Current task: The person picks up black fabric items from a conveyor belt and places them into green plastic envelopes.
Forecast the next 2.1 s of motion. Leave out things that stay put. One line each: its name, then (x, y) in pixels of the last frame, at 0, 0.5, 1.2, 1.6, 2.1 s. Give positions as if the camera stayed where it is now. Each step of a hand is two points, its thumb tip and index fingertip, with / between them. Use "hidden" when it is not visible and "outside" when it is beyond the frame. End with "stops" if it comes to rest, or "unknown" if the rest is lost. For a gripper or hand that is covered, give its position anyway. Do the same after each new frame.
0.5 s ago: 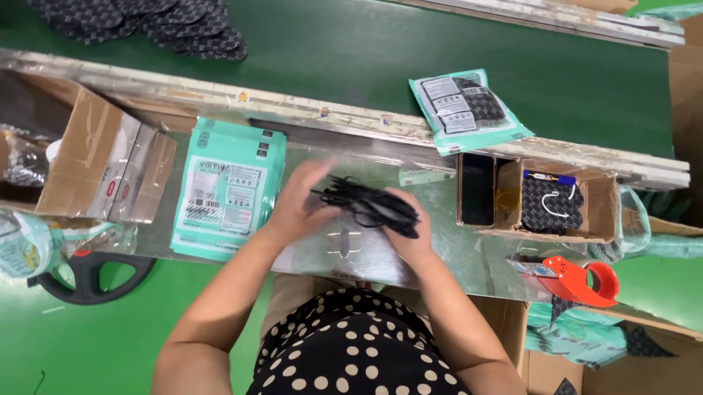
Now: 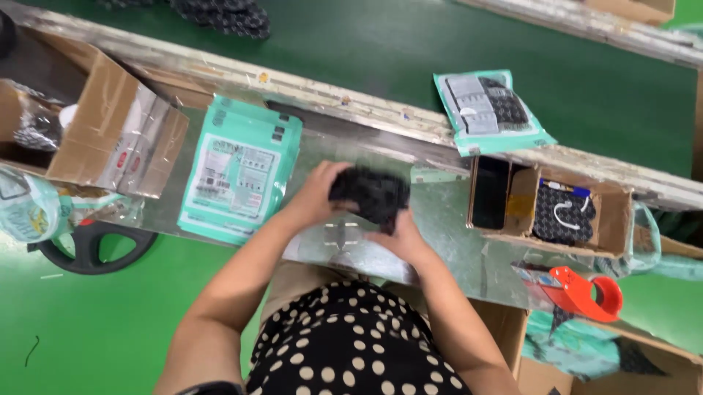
stack of black fabric masks: (370, 194) (374, 216) (372, 216) (382, 215) (382, 227)
left hand: (355, 203)/(352, 165) (287, 171)/(295, 153) (262, 151)/(250, 137) (263, 149)/(251, 134) (266, 151)/(256, 137)
right hand: (364, 237)/(378, 196) (373, 221)/(371, 197) (379, 228)/(375, 212) (384, 227)/(383, 215) (380, 223)/(382, 204)

